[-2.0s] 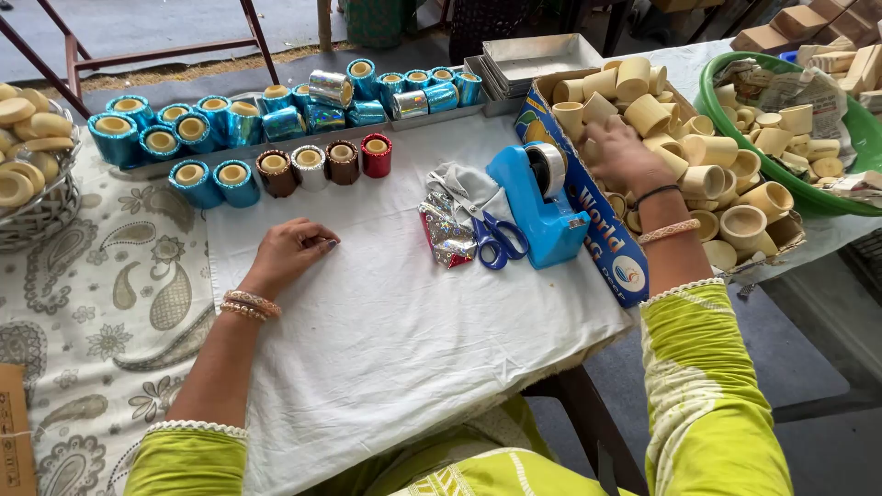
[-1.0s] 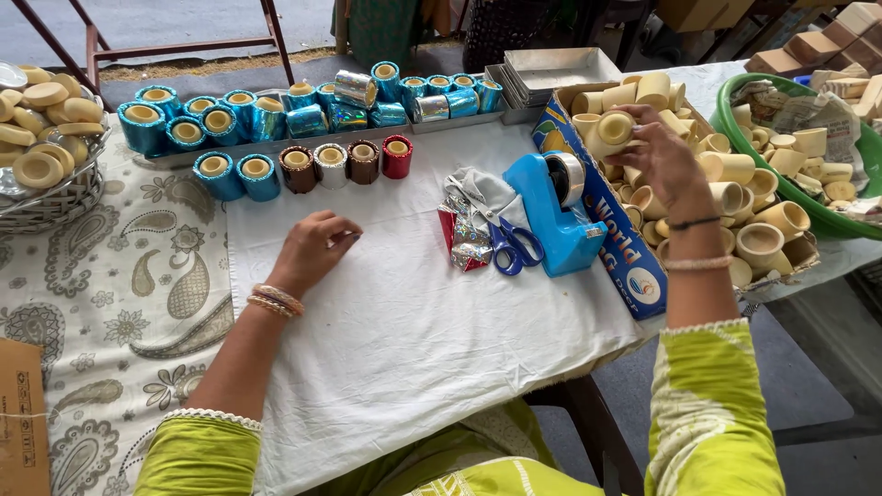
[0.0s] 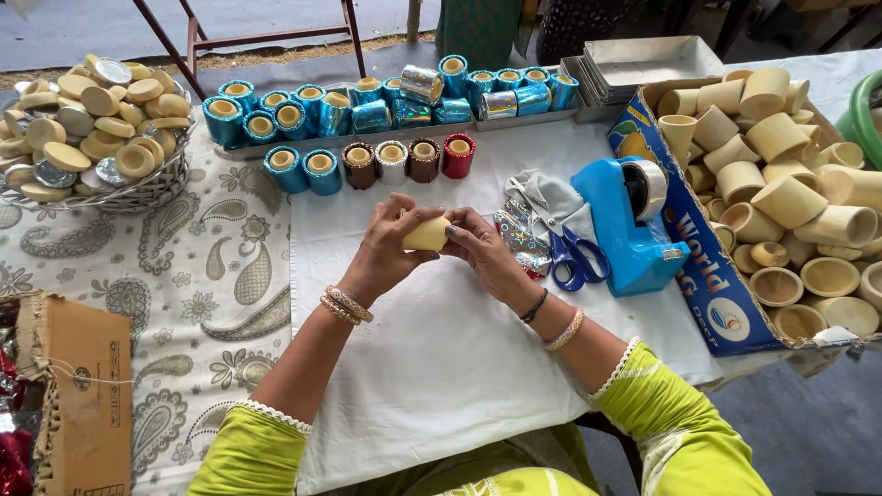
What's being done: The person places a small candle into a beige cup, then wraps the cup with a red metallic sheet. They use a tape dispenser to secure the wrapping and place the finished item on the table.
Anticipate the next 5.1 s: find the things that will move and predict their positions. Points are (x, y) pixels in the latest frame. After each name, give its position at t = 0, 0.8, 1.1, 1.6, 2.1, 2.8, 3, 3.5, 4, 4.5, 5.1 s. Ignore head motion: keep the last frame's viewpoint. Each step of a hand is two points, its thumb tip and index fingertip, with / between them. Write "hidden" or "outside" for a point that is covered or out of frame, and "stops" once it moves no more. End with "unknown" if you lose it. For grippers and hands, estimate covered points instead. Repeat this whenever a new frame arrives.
beige wooden cup: (426, 234) (419, 249) (423, 256) (431, 235) (410, 225) (403, 245) (404, 244) (408, 254) stops
small round wooden insert: (467, 218) (504, 201) (505, 206) (474, 265) (470, 251) hidden hidden hidden hidden hidden hidden
small tealight candle: hidden (421, 250) (424, 259) (425, 264) (426, 271) (426, 271) (426, 271) (431, 272) (437, 257) (426, 255) (428, 255)
left hand: (438, 258)/(443, 211) (433, 280)/(437, 230) (436, 285)/(441, 235) (408, 240)/(439, 222) (395, 235)/(414, 207) (415, 275)/(407, 222) (413, 274)/(412, 220) (419, 259)/(419, 234) (446, 275)/(443, 239) (446, 265)/(443, 234) (446, 267)/(443, 238)
right hand: (453, 226)/(444, 223) (510, 201)/(508, 187) (508, 205)/(502, 191) (457, 246)/(448, 238) (454, 255)/(441, 236) (454, 244)/(440, 240) (444, 254)/(433, 251) (435, 272)/(436, 267) (453, 246)/(445, 260) (458, 239)/(450, 257) (457, 239)/(450, 247)

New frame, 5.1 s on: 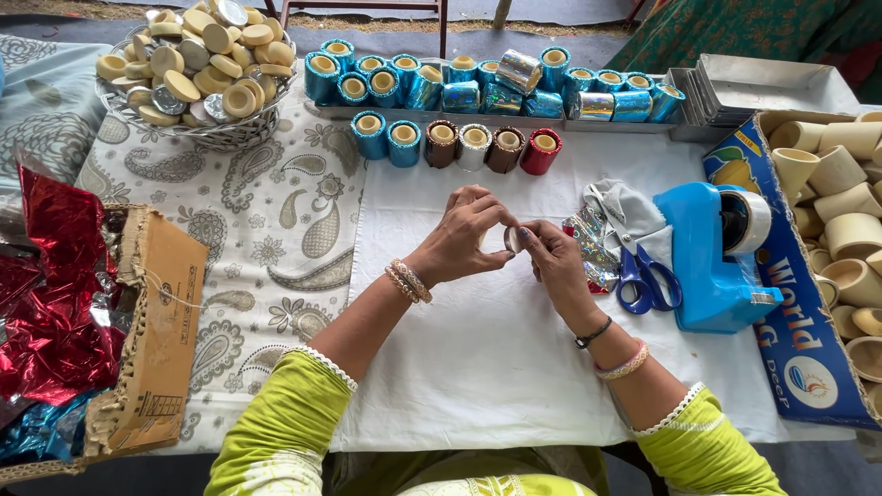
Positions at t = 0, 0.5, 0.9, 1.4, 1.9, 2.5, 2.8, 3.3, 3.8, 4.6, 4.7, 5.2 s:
small round wooden insert: hidden hidden hidden hidden (545, 248) (546, 249) (547, 248) (548, 247) (541, 240) (531, 229) (529, 234) (528, 222)
small tealight candle: (513, 240) (525, 239) (531, 239) (534, 234) (533, 237) (532, 237) (534, 234) (530, 237) (531, 238) (539, 221) (543, 224) (542, 234)
right hand: (525, 230)/(515, 236) (524, 230)/(524, 233) (525, 230)/(528, 231) (537, 222)/(540, 223) (519, 238)/(527, 231) (518, 237)/(527, 232) (528, 233)/(532, 235) (520, 233)/(528, 233) (522, 235)/(527, 237) (516, 244)/(525, 213) (512, 246)/(520, 214) (525, 237)/(542, 204)

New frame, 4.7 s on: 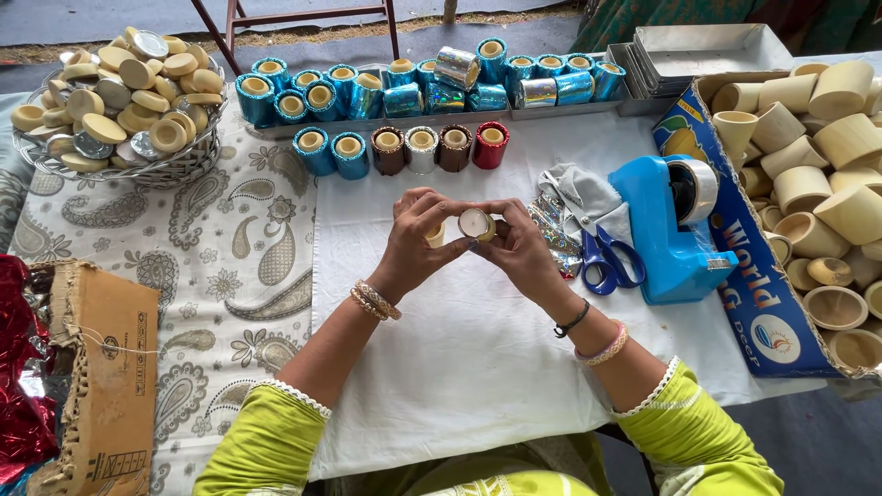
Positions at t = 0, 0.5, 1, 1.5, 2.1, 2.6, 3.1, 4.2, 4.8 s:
left hand: (473, 247)/(470, 211) (478, 247)/(469, 218) (480, 242)/(464, 212) (482, 241)/(466, 210) (479, 242)/(469, 195) (474, 242)/(472, 202) (477, 242)/(471, 207) (461, 236)/(468, 224) (474, 257)/(483, 244)
right hand: (471, 243)/(476, 210) (480, 233)/(493, 198) (477, 241)/(477, 211) (481, 234)/(478, 207) (483, 239)/(481, 209) (480, 240)/(485, 206) (495, 220)/(482, 214) (481, 233)/(487, 242) (484, 246)/(487, 248)

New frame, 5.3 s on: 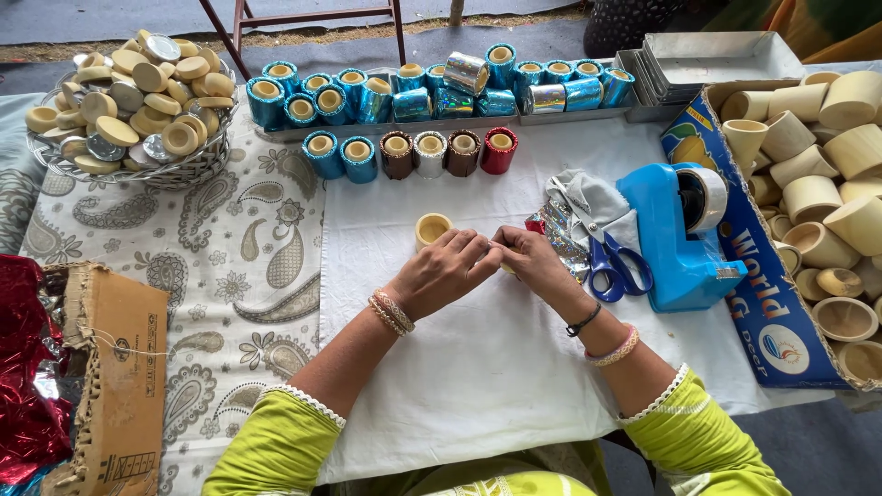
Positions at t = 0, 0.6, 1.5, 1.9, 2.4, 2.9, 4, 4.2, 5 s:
small tealight candle: hidden hidden (422, 204) (359, 195) (357, 215) stops
left hand: (481, 261)/(491, 249) (482, 261)/(491, 247) (420, 206)/(416, 192) (356, 205)/(362, 189) (330, 118)/(323, 94) (344, 123)/(333, 107) (337, 101)/(334, 94) (335, 98)/(332, 98) (334, 92)/(329, 93)
right hand: (491, 246)/(494, 257) (490, 250)/(495, 255) (489, 236)/(484, 240) (477, 258)/(478, 236) stops

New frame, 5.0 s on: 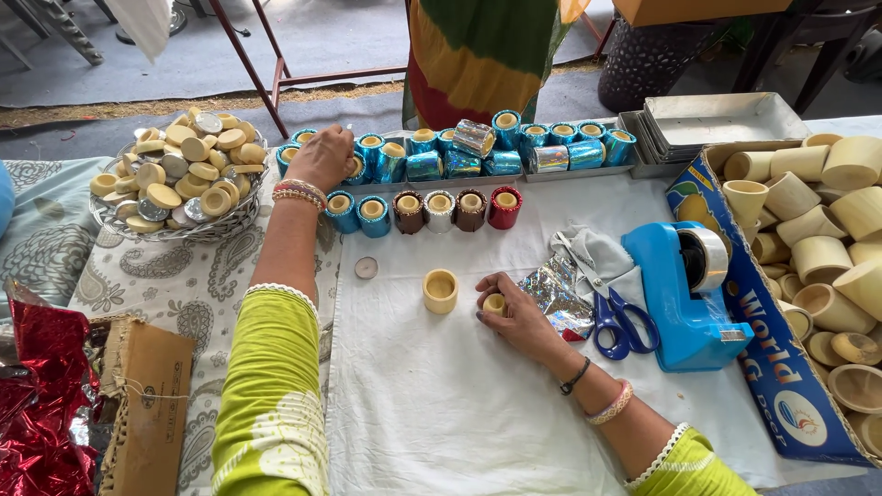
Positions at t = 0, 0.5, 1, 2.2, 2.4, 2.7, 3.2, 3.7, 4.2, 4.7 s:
blue foil-wrapped cup: (354, 168) (351, 167) (355, 170) (349, 144) (417, 198) (435, 217) (440, 206) (427, 218) (412, 203) (345, 155)
left hand: (349, 154)/(344, 155) (357, 184)/(346, 167) (359, 188)/(351, 172) (365, 158)/(346, 115) (423, 217)/(423, 156) (426, 229)/(465, 206) (434, 240)/(471, 226) (417, 236)/(428, 194) (416, 229)/(415, 178) (356, 171)/(344, 138)
right hand: (478, 314)/(479, 291) (477, 314)/(478, 292) (479, 315)/(478, 291) (476, 304)/(476, 285) (510, 228)/(479, 226) (476, 202)/(433, 204) (476, 205)/(438, 205) (451, 215)/(440, 200) (446, 224)/(445, 199) (491, 278)/(494, 257)

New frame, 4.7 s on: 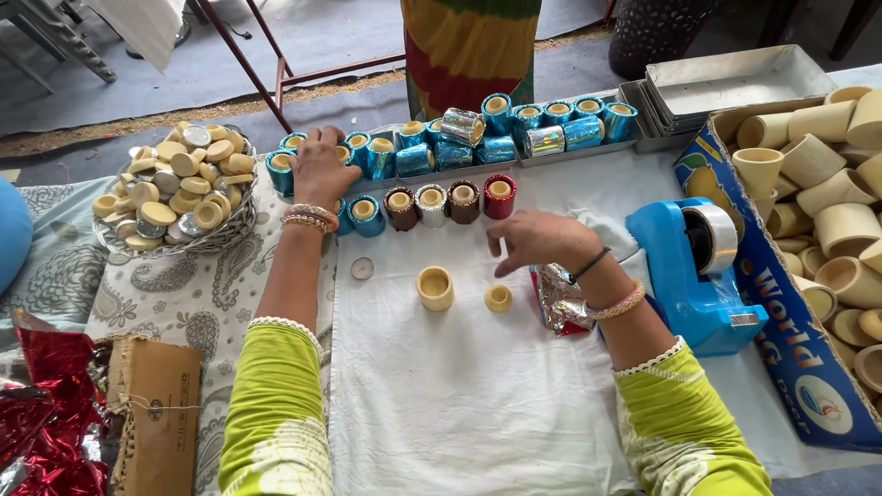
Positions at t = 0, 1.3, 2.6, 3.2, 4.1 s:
small round wooden insert: (498, 298) (494, 295) (476, 261) (478, 236) (447, 247)
left hand: (354, 172)/(340, 139) (342, 155)/(346, 149) (323, 244)/(318, 236) (331, 219)/(325, 194) (453, 251)/(454, 221)
right hand: (497, 273)/(500, 251) (499, 306)/(489, 285) (475, 280)/(461, 254) (475, 236)/(466, 223) (629, 235)/(632, 216)

